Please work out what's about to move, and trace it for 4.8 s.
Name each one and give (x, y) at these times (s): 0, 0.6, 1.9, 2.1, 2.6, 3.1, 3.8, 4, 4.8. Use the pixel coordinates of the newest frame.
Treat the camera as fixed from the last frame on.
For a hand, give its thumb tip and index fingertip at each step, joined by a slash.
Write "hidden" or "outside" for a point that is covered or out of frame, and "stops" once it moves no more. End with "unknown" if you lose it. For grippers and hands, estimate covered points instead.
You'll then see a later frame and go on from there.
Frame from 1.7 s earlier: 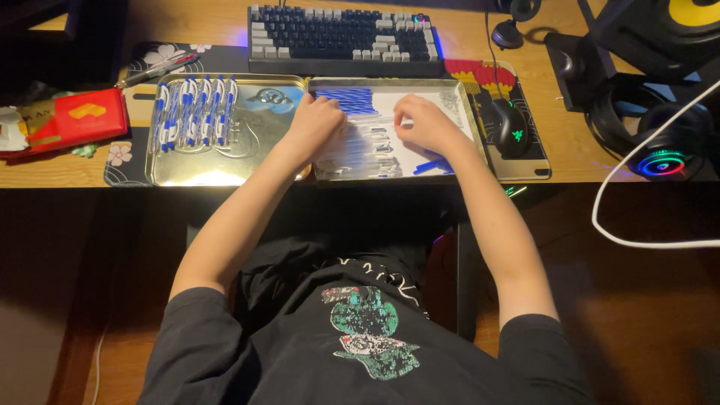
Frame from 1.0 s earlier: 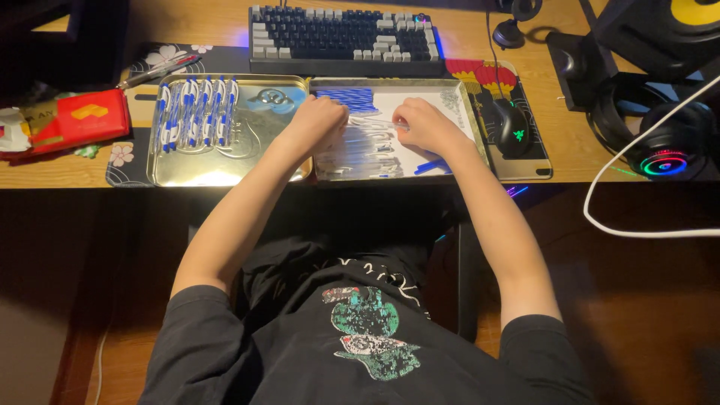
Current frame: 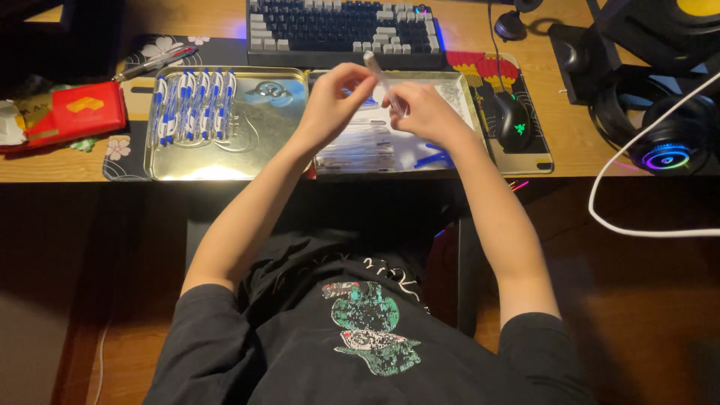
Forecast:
clear pen barrel with white clip: (382, 82) (339, 74) (354, 117) (355, 116) (361, 112) (358, 114) (329, 107) (324, 110) (322, 117)
left hand: (374, 82)/(376, 83) (331, 60)/(330, 70) (362, 105)/(364, 95) (365, 121)/(358, 78) (354, 132)/(367, 104) (349, 134)/(364, 107) (329, 122)/(335, 97) (329, 119)/(331, 104) (335, 117)/(335, 109)
right hand: (397, 120)/(388, 110) (421, 98)/(419, 103) (395, 91)/(395, 88) (392, 84)/(392, 84) (380, 85)/(382, 84) (373, 89)/(376, 88) (368, 95)/(370, 89) (372, 93)/(373, 94) (420, 88)/(420, 85)

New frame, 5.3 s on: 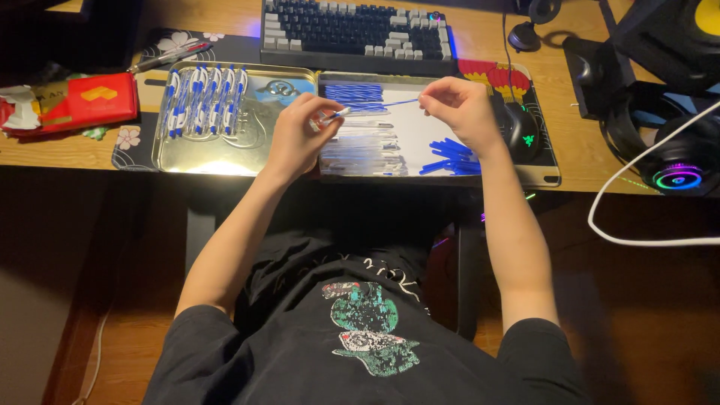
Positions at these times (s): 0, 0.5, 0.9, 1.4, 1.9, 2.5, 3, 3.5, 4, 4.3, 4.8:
clear pen barrel with white clip: (328, 118) (333, 107) (340, 112) (347, 119) (356, 129) (356, 131) (357, 132) (371, 142) (379, 144) (375, 147) (337, 141)
blue pen plunger: hidden hidden hidden (444, 104) (399, 117) (388, 122) (384, 125) (391, 139) (394, 144) (397, 147) (326, 112)
left hand: (341, 120)/(344, 111) (346, 114)/(343, 101) (348, 119)/(347, 106) (356, 128)/(359, 110) (366, 136)/(370, 121) (367, 138)/(372, 123) (368, 138)/(373, 127) (382, 142)/(387, 138) (381, 151)/(391, 142) (384, 152)/(387, 144) (356, 145)/(370, 140)
right hand: (420, 102)/(420, 98) (463, 137)/(460, 137) (454, 145)/(455, 143) (447, 119)/(439, 98) (410, 110)/(413, 100) (398, 114)/(403, 110) (389, 121)/(397, 116) (391, 147)/(395, 79) (416, 149)/(415, 78) (425, 151)/(425, 83) (427, 159)/(438, 86)

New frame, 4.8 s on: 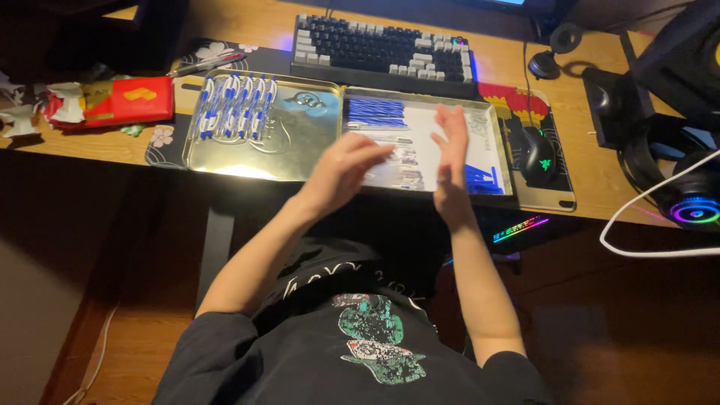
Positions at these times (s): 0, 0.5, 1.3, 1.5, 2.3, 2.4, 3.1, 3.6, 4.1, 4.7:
clear pen barrel with white clip: (371, 152) (311, 107) (300, 118) (284, 116) (281, 106) stops
blue pen plunger: (354, 125) (290, 89) hidden hidden hidden hidden hidden hidden hidden hidden
clear pen barrel with white clip: hidden hidden hidden hidden hidden hidden (379, 132) (394, 105) (366, 108) (369, 123)
left hand: (380, 158)/(393, 154) (308, 99)/(300, 89) (289, 133)/(283, 135) (282, 131)/(278, 137) (296, 117)/(286, 119) (324, 115)/(314, 122) (366, 117)/(364, 121) (367, 125)/(363, 114) (357, 96)/(356, 87) (377, 132)/(379, 118)
right hand: (448, 175)/(462, 108) (499, 154)/(516, 112) (487, 146)/(508, 113) (484, 146)/(501, 114) (472, 139)/(473, 118) (459, 131)/(453, 120) (484, 135)/(482, 137) (473, 137)/(475, 141) (445, 139)/(451, 136) (472, 112)/(472, 104)

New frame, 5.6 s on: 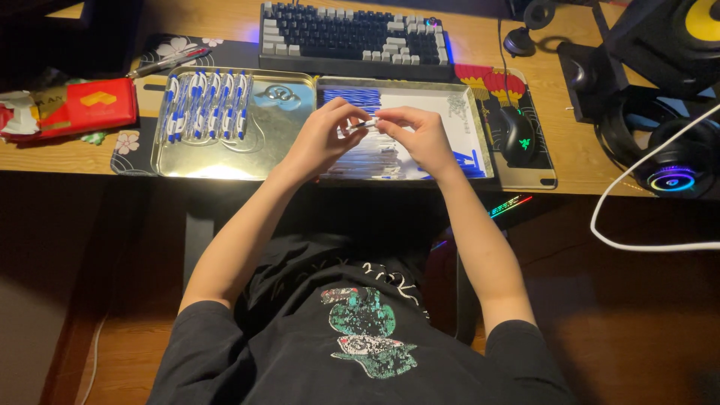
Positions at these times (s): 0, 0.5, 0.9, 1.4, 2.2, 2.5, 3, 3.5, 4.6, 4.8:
clear pen barrel with white clip: (358, 126) (333, 121) (330, 121) (325, 118) (331, 120) (337, 122) (344, 123) (346, 124) (362, 138) (363, 137)
blue pen plunger: hidden hidden hidden hidden hidden hidden hidden (445, 122) (392, 129) (391, 131)
left hand: (364, 133)/(367, 120) (344, 128)/(343, 112) (340, 127)/(339, 114) (335, 125)/(334, 110) (338, 123)/(341, 114) (345, 126)/(348, 113) (353, 127)/(354, 116) (356, 129)/(357, 116) (369, 143)/(375, 132) (368, 144)/(374, 133)
right hand: (378, 123)/(376, 111) (376, 113)/(379, 109) (372, 106)/(376, 105) (400, 92)/(400, 82) (410, 81)/(407, 82) (408, 124)/(405, 115) (459, 155)/(458, 156) (446, 139)/(445, 127) (394, 131)/(396, 119) (392, 132)/(394, 120)

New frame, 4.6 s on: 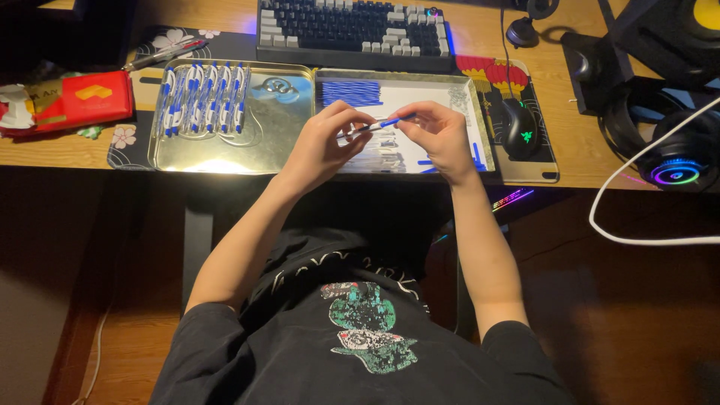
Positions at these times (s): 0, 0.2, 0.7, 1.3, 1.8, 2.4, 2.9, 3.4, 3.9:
clear pen barrel with white clip: (361, 130) (363, 130) (366, 130) (373, 142) (318, 115) (290, 155) (287, 158) (203, 135) (208, 136)
blue pen plunger: (393, 121) (391, 123) (393, 124) hidden hidden (273, 122) (270, 124) hidden hidden
left hand: (368, 136)/(375, 124) (367, 137)/(374, 126) (368, 135)/(377, 127) (378, 144)/(385, 138) (327, 126)/(321, 84) (291, 139)/(270, 107) (283, 136)/(266, 109) (176, 117)/(128, 94) (190, 116)/(149, 92)
right hand: (394, 123)/(397, 111) (392, 125)/(394, 112) (394, 126)/(397, 116) (388, 154)/(408, 80) (530, 90)/(539, 76) (499, 122)/(518, 98) (500, 128)/(515, 109) stops

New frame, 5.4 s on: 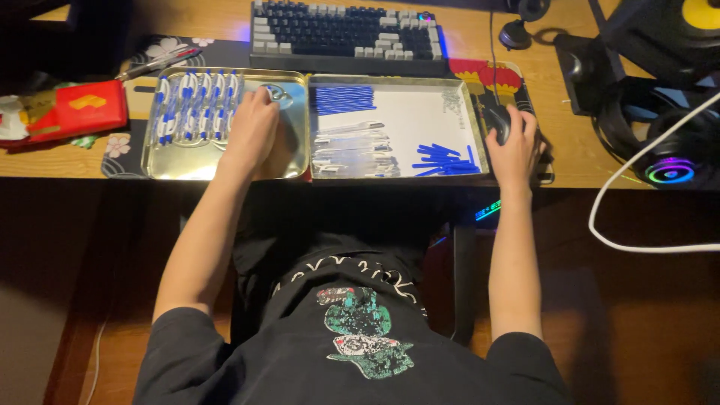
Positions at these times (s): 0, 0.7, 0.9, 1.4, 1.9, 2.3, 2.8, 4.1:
clear pen barrel with white clip: hidden (354, 127) (354, 127) (349, 126) (387, 118) (386, 210) (392, 219) (392, 222)
left hand: (273, 115)/(272, 116) (248, 99)/(248, 104) (246, 100)/(247, 103) (261, 91)/(273, 71) (381, 125)/(388, 109) (387, 214)/(396, 203) (393, 225)/(403, 212) (395, 229)/(404, 216)
right hand: (492, 132)/(508, 108) (441, 99)/(437, 84) (396, 122)/(390, 120) (374, 124)/(375, 122) (404, 121)/(400, 114) (448, 119)/(450, 118) (447, 112)/(448, 121) (423, 107)/(426, 110)

